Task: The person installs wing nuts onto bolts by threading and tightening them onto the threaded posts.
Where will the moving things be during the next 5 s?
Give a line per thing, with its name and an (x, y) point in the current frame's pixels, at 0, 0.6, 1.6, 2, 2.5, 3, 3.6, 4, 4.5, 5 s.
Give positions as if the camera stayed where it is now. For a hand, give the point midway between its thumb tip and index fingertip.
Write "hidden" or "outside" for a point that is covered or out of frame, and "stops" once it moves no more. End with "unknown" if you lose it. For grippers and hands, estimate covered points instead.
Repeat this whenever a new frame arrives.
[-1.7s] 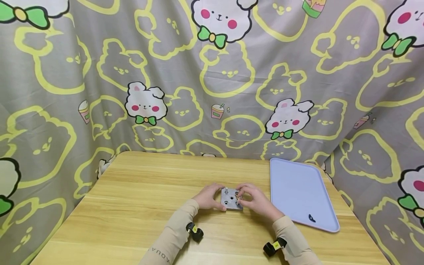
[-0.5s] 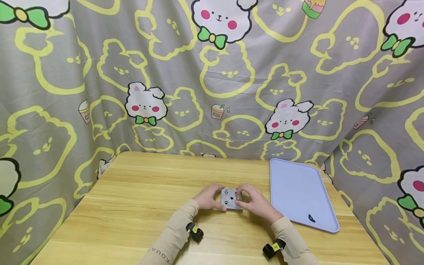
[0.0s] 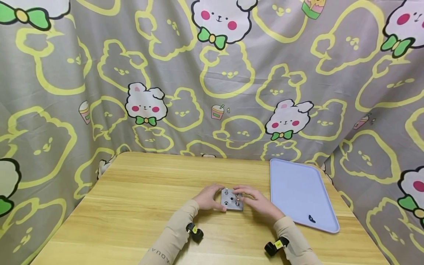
right hand: (237, 197) (237, 199) (243, 198) (244, 201) (239, 199) (234, 197) (235, 195) (241, 194) (244, 201) (239, 198)

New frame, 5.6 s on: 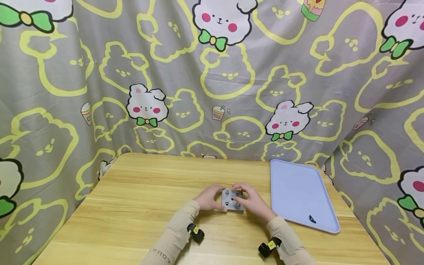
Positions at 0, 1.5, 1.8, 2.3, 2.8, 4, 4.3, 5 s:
right hand: (233, 196) (243, 203) (241, 201) (236, 198) (237, 195) (243, 204) (240, 202) (236, 195)

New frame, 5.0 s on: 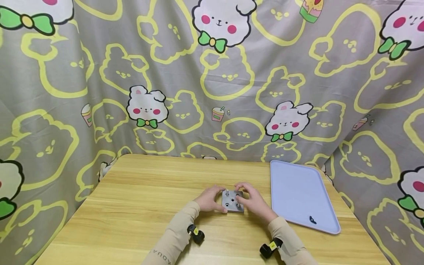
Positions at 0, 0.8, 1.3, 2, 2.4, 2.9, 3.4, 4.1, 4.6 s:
right hand: (237, 196) (244, 201) (243, 205) (236, 198) (237, 197) (243, 201) (243, 204) (237, 200) (239, 199)

